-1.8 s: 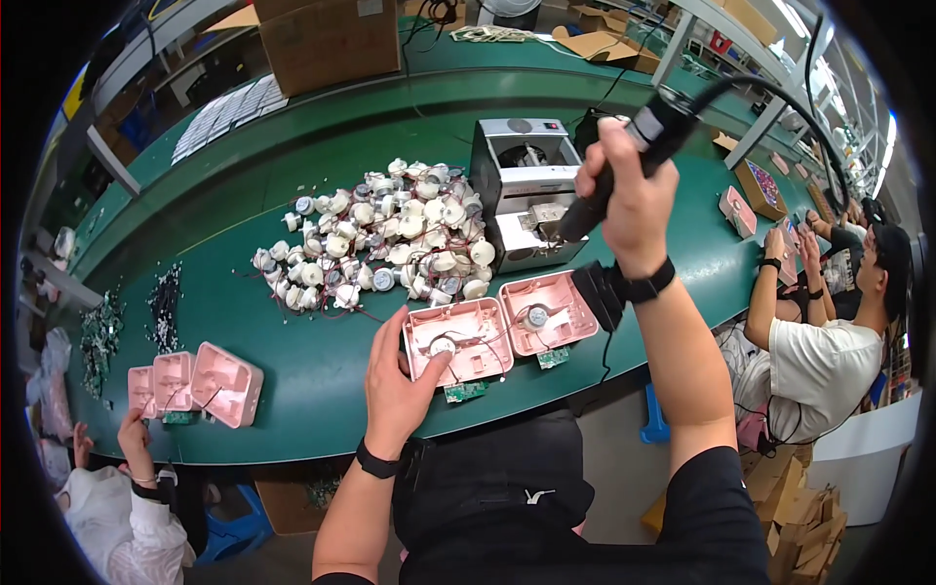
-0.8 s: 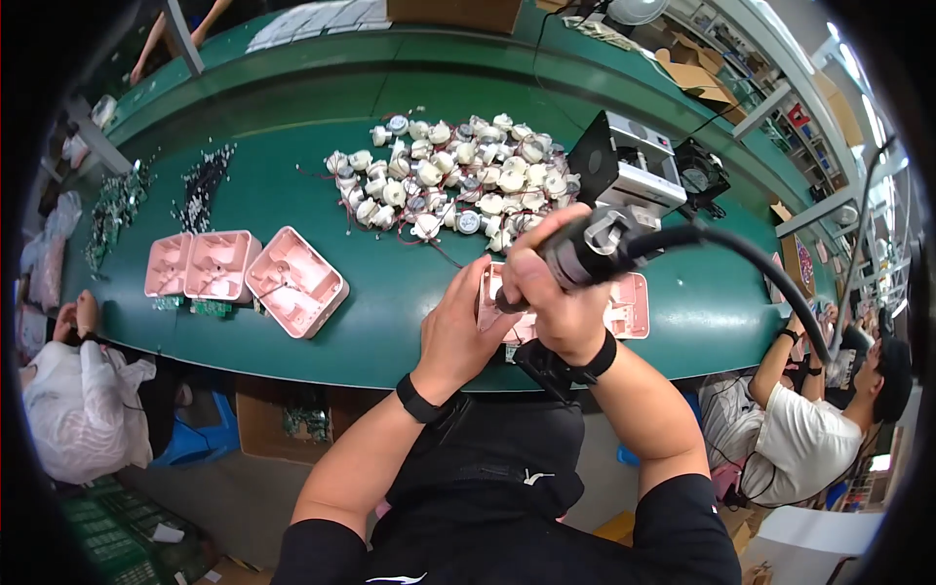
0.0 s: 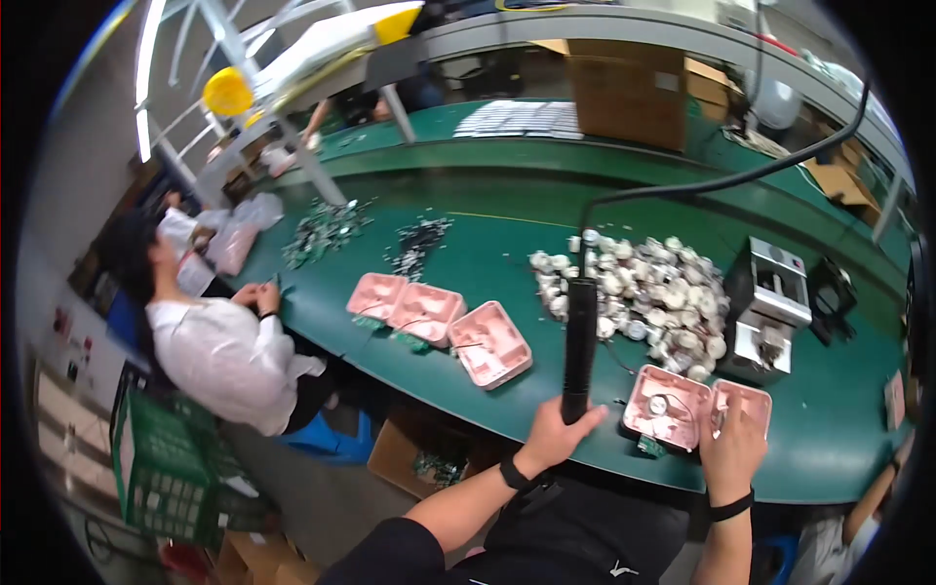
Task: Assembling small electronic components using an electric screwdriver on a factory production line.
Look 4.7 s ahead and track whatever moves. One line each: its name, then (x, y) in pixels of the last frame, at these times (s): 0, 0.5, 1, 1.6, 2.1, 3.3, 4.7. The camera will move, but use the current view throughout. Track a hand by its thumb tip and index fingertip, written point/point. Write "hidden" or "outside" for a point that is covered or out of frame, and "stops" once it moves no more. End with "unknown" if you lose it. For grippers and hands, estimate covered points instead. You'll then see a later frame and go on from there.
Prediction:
black electric screwdriver: (579, 348) (571, 361) (562, 360) (672, 419) (798, 428) (795, 406) (813, 386)
pink plastic housing: (665, 407) (711, 432) (837, 378) (848, 356) (848, 356) (848, 356) hidden
pink plastic housing: (740, 414) (776, 432) (870, 392) (873, 373) (873, 373) (873, 373) hidden
pink plastic housing: (490, 345) (490, 345) (490, 345) (490, 345) (490, 345) (515, 360) (708, 429)
pink plastic housing: (427, 313) (427, 313) (427, 313) (427, 313) (427, 313) (440, 335) (641, 395)
left hand: (598, 410)/(583, 420) (593, 421)/(576, 427) (576, 413)/(563, 416) (648, 478)/(635, 460) (519, 388)/(508, 361) (478, 357)/(466, 345) (551, 316)/(561, 296)
right hand: (708, 410)/(729, 396) (741, 440)/(752, 428) (850, 383)/(854, 378) (722, 434)/(736, 403) (787, 402)/(800, 386) (788, 381)/(796, 372) (810, 359)/(811, 359)

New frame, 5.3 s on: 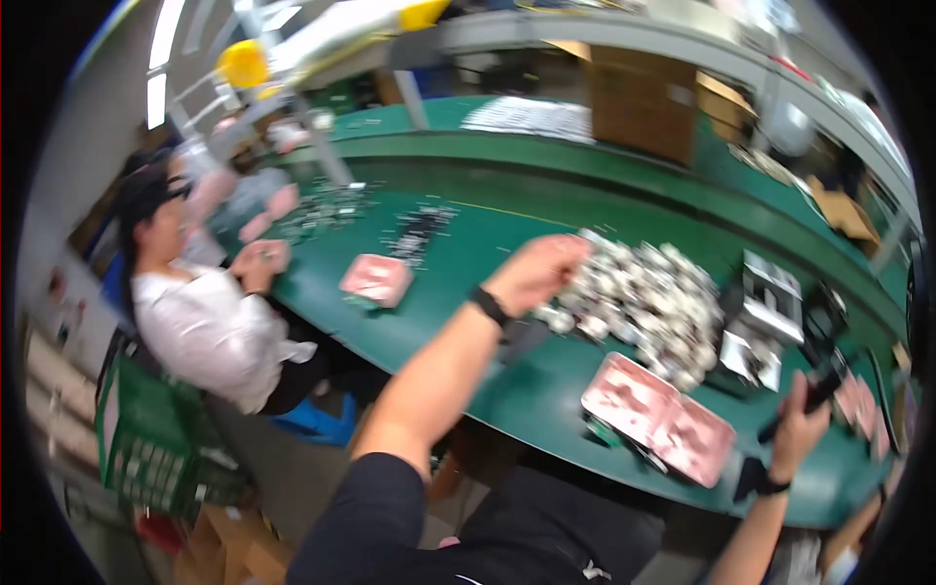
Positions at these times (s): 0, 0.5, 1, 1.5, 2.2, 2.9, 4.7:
black electric screwdriver: (804, 402) (802, 389) (804, 390) (803, 396) (802, 382) (836, 396) (791, 411)
small white wired motor: (582, 249) (560, 270) (524, 230) (609, 285) (717, 442) (710, 435) hidden
left hand: (583, 246)/(591, 251) (555, 279)/(557, 271) (491, 216)/(528, 216) (569, 274)/(585, 266) (671, 448)/(685, 435) (673, 444)/(687, 425) unknown
right hand: (801, 377)/(801, 382) (785, 371)/(794, 375) (785, 373)/(795, 375) (785, 376)/(795, 381) (778, 377)/(794, 373) (832, 365)/(828, 366) (789, 393)/(790, 378)

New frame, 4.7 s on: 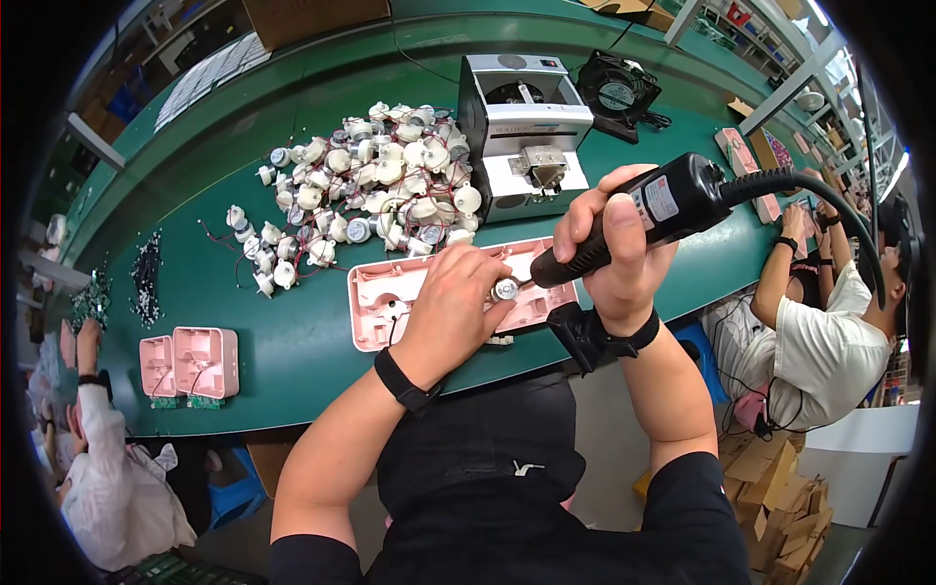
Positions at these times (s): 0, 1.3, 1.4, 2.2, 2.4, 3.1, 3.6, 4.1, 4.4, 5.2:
black electric screwdriver: (632, 222) (638, 87) (638, 95) (573, 227) (565, 226) (646, 98) (743, 204) (759, 353) (753, 389) (722, 406)
small white wired motor: hidden hidden hidden hidden hidden hidden hidden (289, 272) (300, 287) (314, 374)
right hand: (614, 202)/(605, 177) (631, 39)/(618, 58) (630, 45)/(616, 67) (533, 225)/(541, 191) (520, 222)/(529, 195) (642, 48)/(623, 58) (784, 185)/(741, 144) (805, 377)/(773, 292) (779, 422)/(757, 323) (750, 471)/(729, 343)

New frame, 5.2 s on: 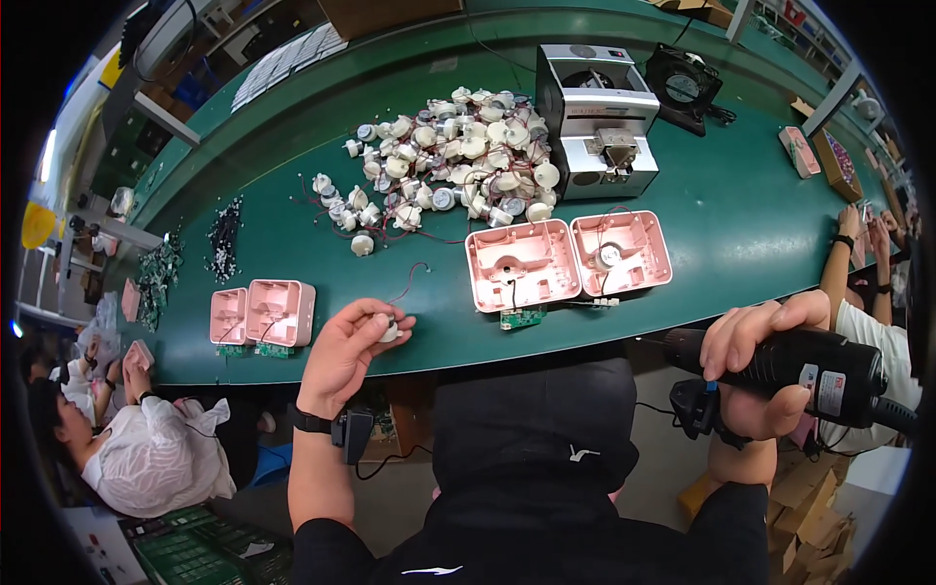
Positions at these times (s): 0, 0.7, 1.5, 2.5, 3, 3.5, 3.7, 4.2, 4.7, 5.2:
black electric screwdriver: (775, 366) (790, 362) (786, 358) (624, 208) (561, 186) (681, 167) (734, 110) (700, 101) (519, 200) (503, 212)
small white wired motor: (388, 329) (497, 272) (513, 269) (501, 265) (496, 265) (502, 270) (512, 278) stops
left hand: (383, 317)/(391, 305) (503, 284)/(503, 258) (514, 286)/(514, 251) (502, 272)/(494, 234) (508, 276)/(494, 237) (510, 283)/(491, 236) (516, 292)/(498, 238) (517, 298)/(502, 241) stops
right hand: (800, 431)/(782, 308) (814, 421)/(793, 304) (809, 417)/(788, 299) (614, 217)/(599, 162) (519, 192)/(538, 157) (705, 140)/(666, 112) (744, 62)/(717, 60) (697, 50)/(673, 60) (469, 229)/(502, 170) (460, 234)/(503, 185)

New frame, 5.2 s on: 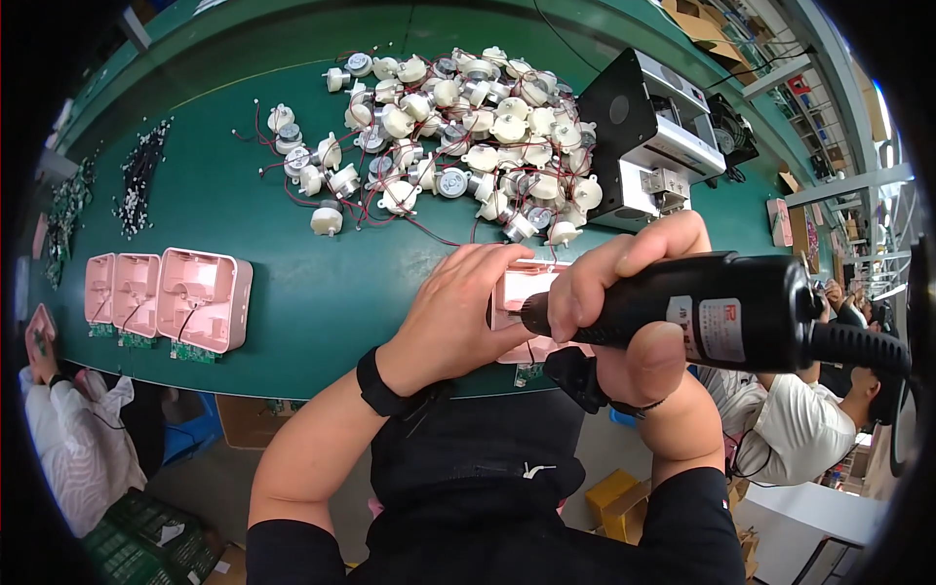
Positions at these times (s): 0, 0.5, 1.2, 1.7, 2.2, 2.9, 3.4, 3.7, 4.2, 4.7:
black electric screwdriver: (673, 310) (797, 325) (706, 337) (721, 362) (724, 364) (729, 368) (758, 286) (736, 259) (741, 261) (739, 252)
pink plastic housing: (658, 306) (658, 306) (658, 306) (752, 314) (777, 294) stops
pink plastic housing: (534, 310) (555, 314) (555, 314) (679, 317) (749, 307) stops
pink plastic housing: (203, 298) (203, 298) (203, 298) (203, 298) (203, 298) (226, 279) (455, 316) (557, 292) (565, 288) (565, 288)
pink plastic housing: (136, 294) (136, 294) (136, 294) (136, 294) (136, 294) (149, 284) (325, 303) (440, 280) (464, 283) (464, 283)
small white wired motor: (637, 305) (637, 305) (637, 305) (722, 307) hidden hidden hidden hidden (772, 294) (772, 294)
small white wired motor: (538, 315) (538, 315) (538, 315) (660, 315) (701, 312) (742, 308) stops
small white wired motor: (326, 221) (326, 221) (326, 221) (326, 221) (326, 221) (326, 221) (326, 221) (326, 221) (333, 219) (315, 289)
left hand: (524, 330)/(526, 256) (513, 312)/(501, 244) (461, 348)/(456, 313) (604, 368)/(593, 317) (660, 344)/(648, 290) (180, 298)/(160, 275) (391, 330)/(368, 267) (507, 303)/(496, 249) (333, 230)/(320, 207) (297, 274)/(318, 263)
right hand: (656, 352)/(630, 239) (850, 337)/(815, 264) (696, 290)/(699, 289) (718, 324)/(715, 323) (774, 315)/(770, 311) (728, 349)/(725, 324) (770, 261)/(767, 242) (750, 231)/(741, 219) (749, 234)/(741, 224) (752, 221)/(739, 214)

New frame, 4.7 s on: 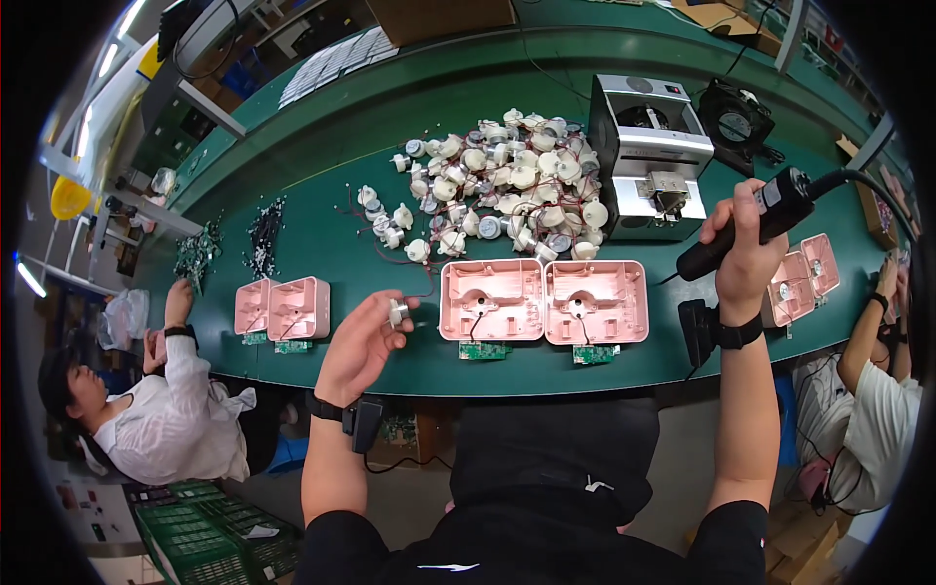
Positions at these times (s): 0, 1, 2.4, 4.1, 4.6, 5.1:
black electric screwdriver: (746, 227) (745, 223) (752, 235) (675, 230) (779, 182) (759, 183)
small white wired motor: (398, 312) (415, 321) (584, 304) stops
left hand: (383, 300)/(400, 294) (416, 323)/(431, 298) (573, 319)/(598, 290) (583, 312)/(592, 283) (569, 346)/(574, 263) (577, 349)/(574, 264)
right hand: (744, 189)/(738, 187) (740, 185)/(736, 185) (739, 198)/(741, 196) (640, 213)/(647, 200) (781, 139)/(757, 133) (766, 122)/(745, 128)

